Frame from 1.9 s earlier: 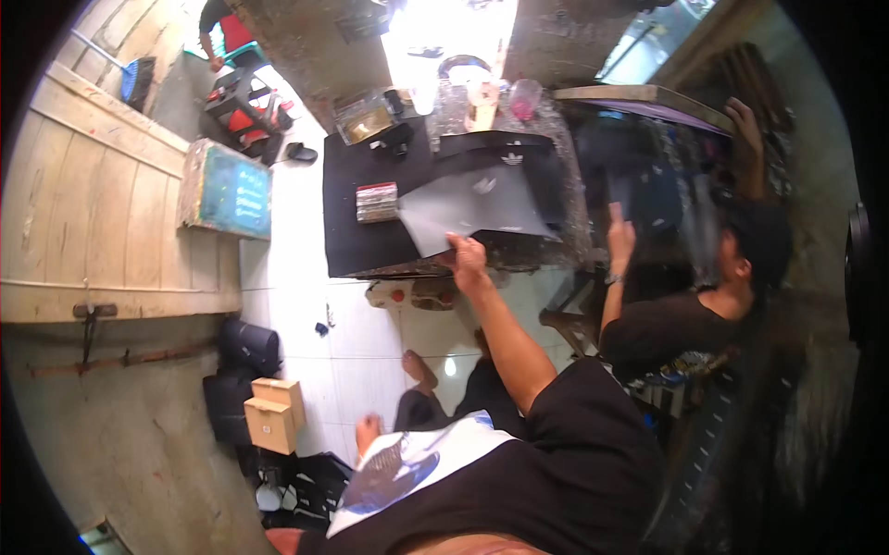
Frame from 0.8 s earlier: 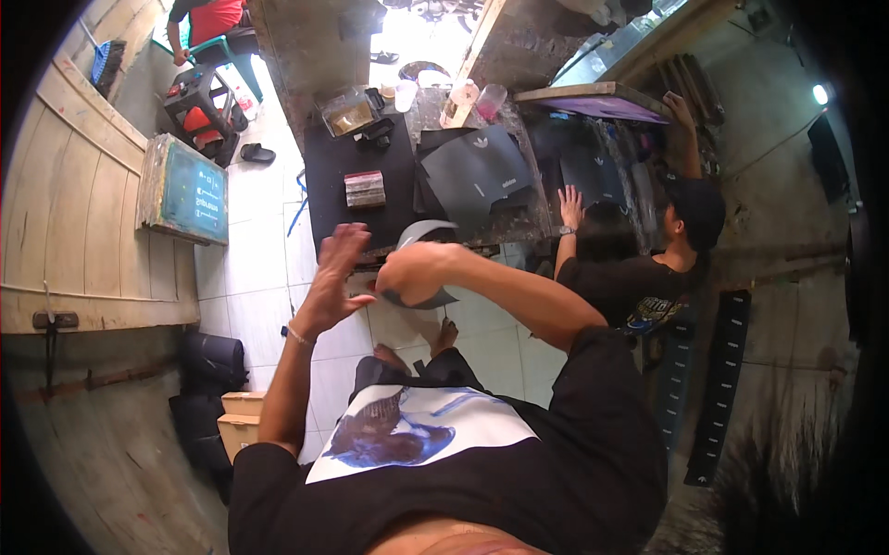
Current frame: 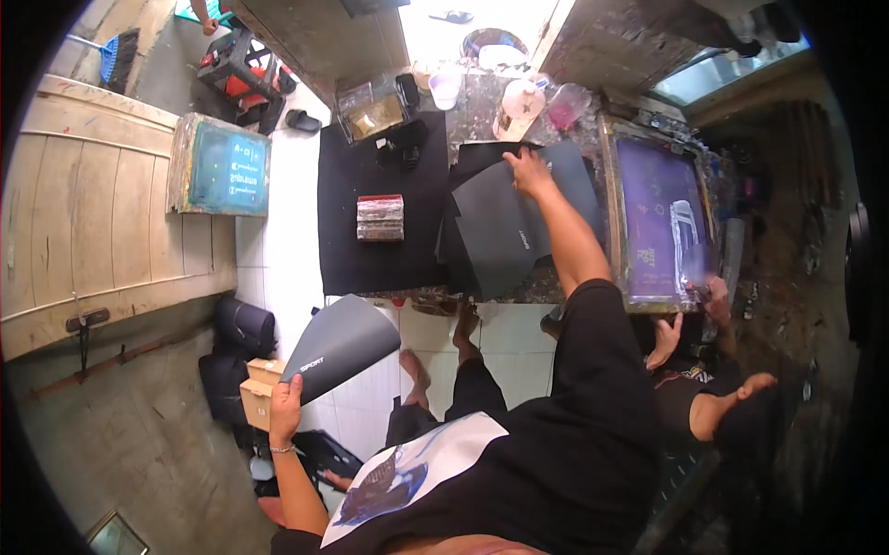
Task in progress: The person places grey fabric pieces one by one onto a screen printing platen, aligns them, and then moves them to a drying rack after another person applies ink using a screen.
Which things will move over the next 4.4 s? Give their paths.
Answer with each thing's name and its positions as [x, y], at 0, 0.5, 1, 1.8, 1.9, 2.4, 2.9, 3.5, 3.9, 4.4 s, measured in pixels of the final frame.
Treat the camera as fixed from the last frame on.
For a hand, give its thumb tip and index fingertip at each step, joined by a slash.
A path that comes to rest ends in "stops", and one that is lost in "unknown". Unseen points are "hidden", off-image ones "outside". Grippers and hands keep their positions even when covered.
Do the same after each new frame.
grey printed fabric piece: [342, 344] [348, 337] [356, 360] [493, 438] [523, 445] [597, 498] [635, 501] [612, 531] [622, 541] outside
grey printed fabric piece: [511, 222] [518, 214] [535, 258] outside outside outside outside [660, 554] stops
left hand: [299, 374]/[305, 390] [298, 369]/[307, 364] [311, 378]/[323, 375] [502, 451]/[482, 443] [527, 452]/[510, 447] [613, 505]/[612, 495] [649, 505]/[642, 501] [624, 539]/[616, 537] [628, 551]/[621, 549] outside
right hand: [515, 183]/[506, 154] [526, 155]/[521, 148] [565, 250]/[572, 231] outside outside outside outside outside outside outside

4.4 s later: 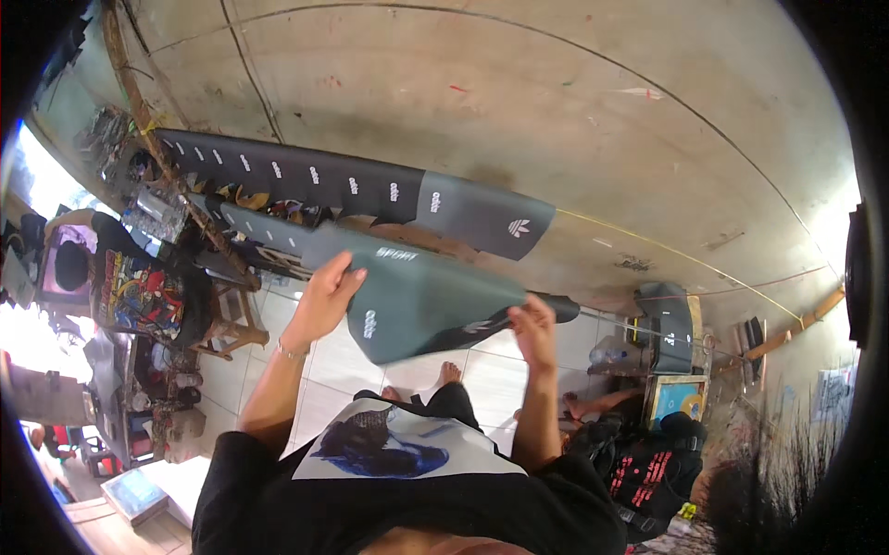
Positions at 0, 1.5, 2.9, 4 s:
grey printed fabric piece: [424, 298] [515, 230] stops
grey printed fabric piece: hidden [97, 376] [89, 365] [69, 445]
left hand: [366, 272]/[352, 279] [334, 456]/[339, 461] [228, 518]/[232, 517] [93, 443]/[97, 443]
right hand: [513, 309]/[513, 300] [421, 250]/[429, 245] [132, 369]/[134, 373] [101, 416]/[103, 421]

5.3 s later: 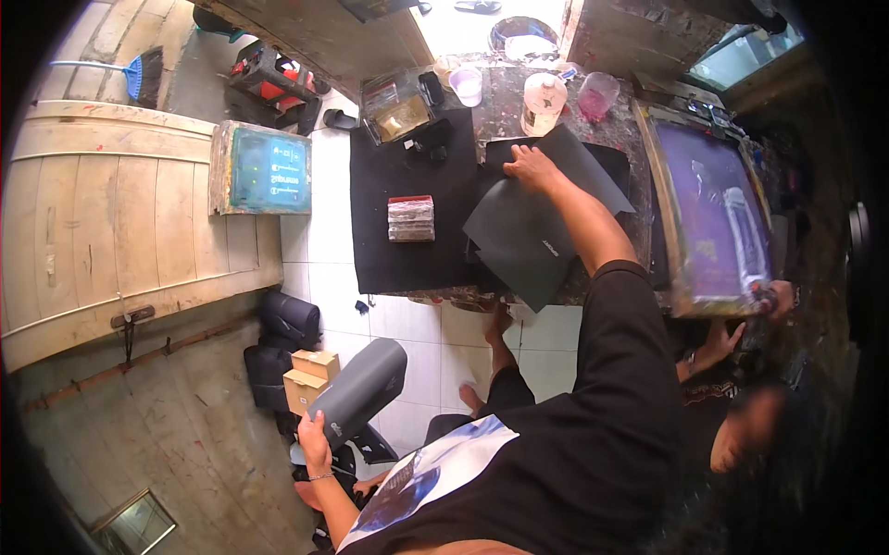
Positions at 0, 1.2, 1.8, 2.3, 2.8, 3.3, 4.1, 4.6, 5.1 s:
grey printed fabric piece: [358, 388] [458, 460] outside outside outside outside outside outside outside
grey printed fabric piece: [539, 222] outside outside outside outside outside outside stops
left hand: [320, 410]/[324, 399] [449, 409]/[461, 399] [584, 533]/[593, 531] [627, 537]/[632, 534] [644, 553]/[648, 550] outside outside outside outside
right hand: [525, 174]/[508, 170] outside outside outside outside outside outside outside outside

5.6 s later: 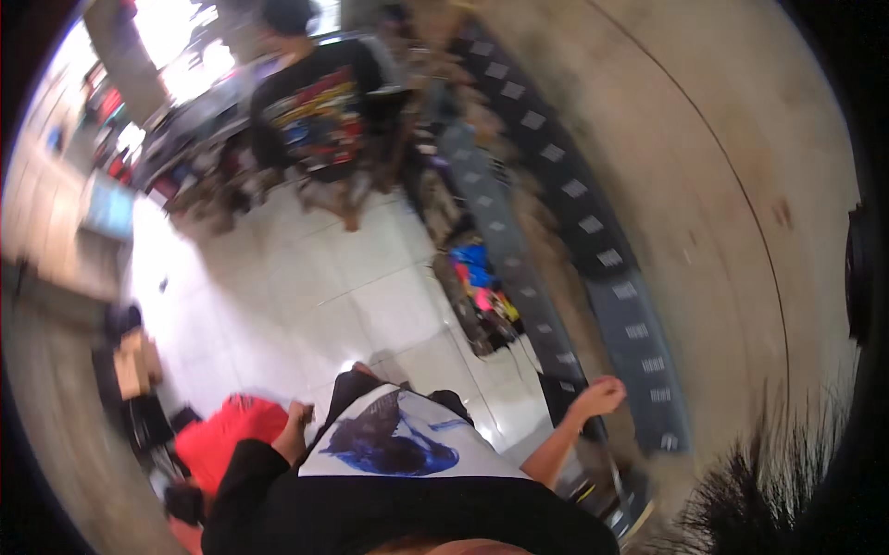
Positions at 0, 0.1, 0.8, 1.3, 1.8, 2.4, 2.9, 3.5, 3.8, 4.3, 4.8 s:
grey printed fabric piece: hidden [207, 114] [207, 114] [207, 114] [206, 106] [149, 128] [151, 134] [135, 158] [125, 185] [126, 194] [136, 173]
grey printed fabric piece: hidden hidden hidden hidden hidden hidden [254, 43] [254, 43] [213, 123] [209, 129] [168, 115]
left hand: [311, 400]/[310, 404] [307, 383]/[302, 384] [257, 378]/[261, 381] [194, 310]/[197, 314] [170, 172]/[172, 174] [165, 134]/[166, 144] [130, 142]/[132, 143] [113, 170]/[115, 169] [105, 200]/[106, 202] [108, 212]/[109, 212] [123, 181]/[124, 179]
right hand: [610, 379]/[608, 380] [521, 326]/[523, 325] [289, 232]/[291, 236] [223, 143]/[233, 146] [207, 120]/[208, 123] [129, 132]/[125, 140] [193, 105]/[193, 108] [195, 101]/[194, 101] [212, 118]/[205, 115] [213, 115]/[209, 115] [167, 103]/[171, 103]

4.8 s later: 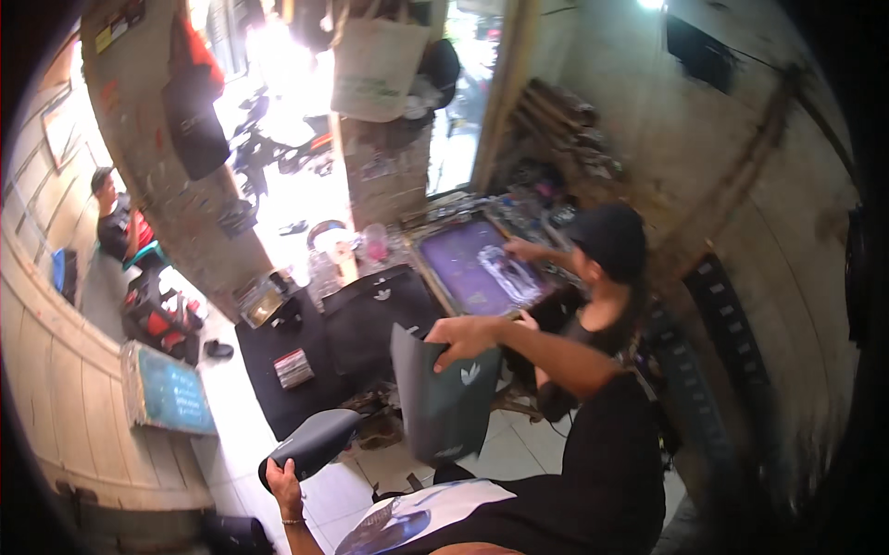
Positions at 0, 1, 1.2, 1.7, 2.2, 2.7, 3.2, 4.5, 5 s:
grey printed fabric piece: [313, 444] [666, 497] [693, 487] [731, 464] [743, 470] [752, 491] [786, 490] [788, 484] [790, 475]
grey printed fabric piece: [444, 395] outside outside [793, 489] [779, 486] [780, 473] stops
left hand: [290, 461]/[288, 455] [665, 472]/[676, 457] [689, 471]/[694, 457] [724, 449]/[728, 440] [737, 466]/[741, 457] [745, 485]/[748, 477] [785, 480]/[789, 470] [678, 535]/[674, 530] outside

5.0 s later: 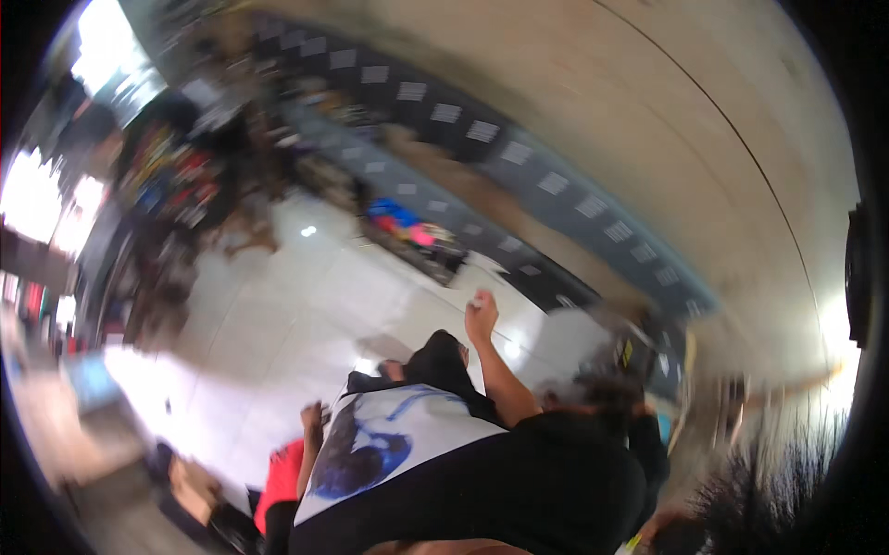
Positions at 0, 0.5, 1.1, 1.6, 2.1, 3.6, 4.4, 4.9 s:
grey printed fabric piece: hidden [104, 243] [104, 243] [103, 245] [72, 290] [73, 332] [71, 312] [103, 305]
grey printed fabric piece: hidden hidden hidden [117, 164] [117, 164] [119, 243] [102, 258] [150, 328]
left hand: [321, 396]/[324, 399] [281, 421]/[285, 422] [223, 403]/[228, 403] [141, 401]/[146, 403] [103, 290]/[110, 298] [74, 359]/[79, 361] [69, 329]/[72, 330] [99, 294]/[101, 297]
right hand: [480, 306]/[485, 297] [354, 280]/[356, 281] [169, 279]/[172, 279] [139, 248]/[146, 237] [63, 316]/[65, 326] [109, 242]/[101, 244] [81, 255]/[85, 251] [107, 356]/[113, 352]

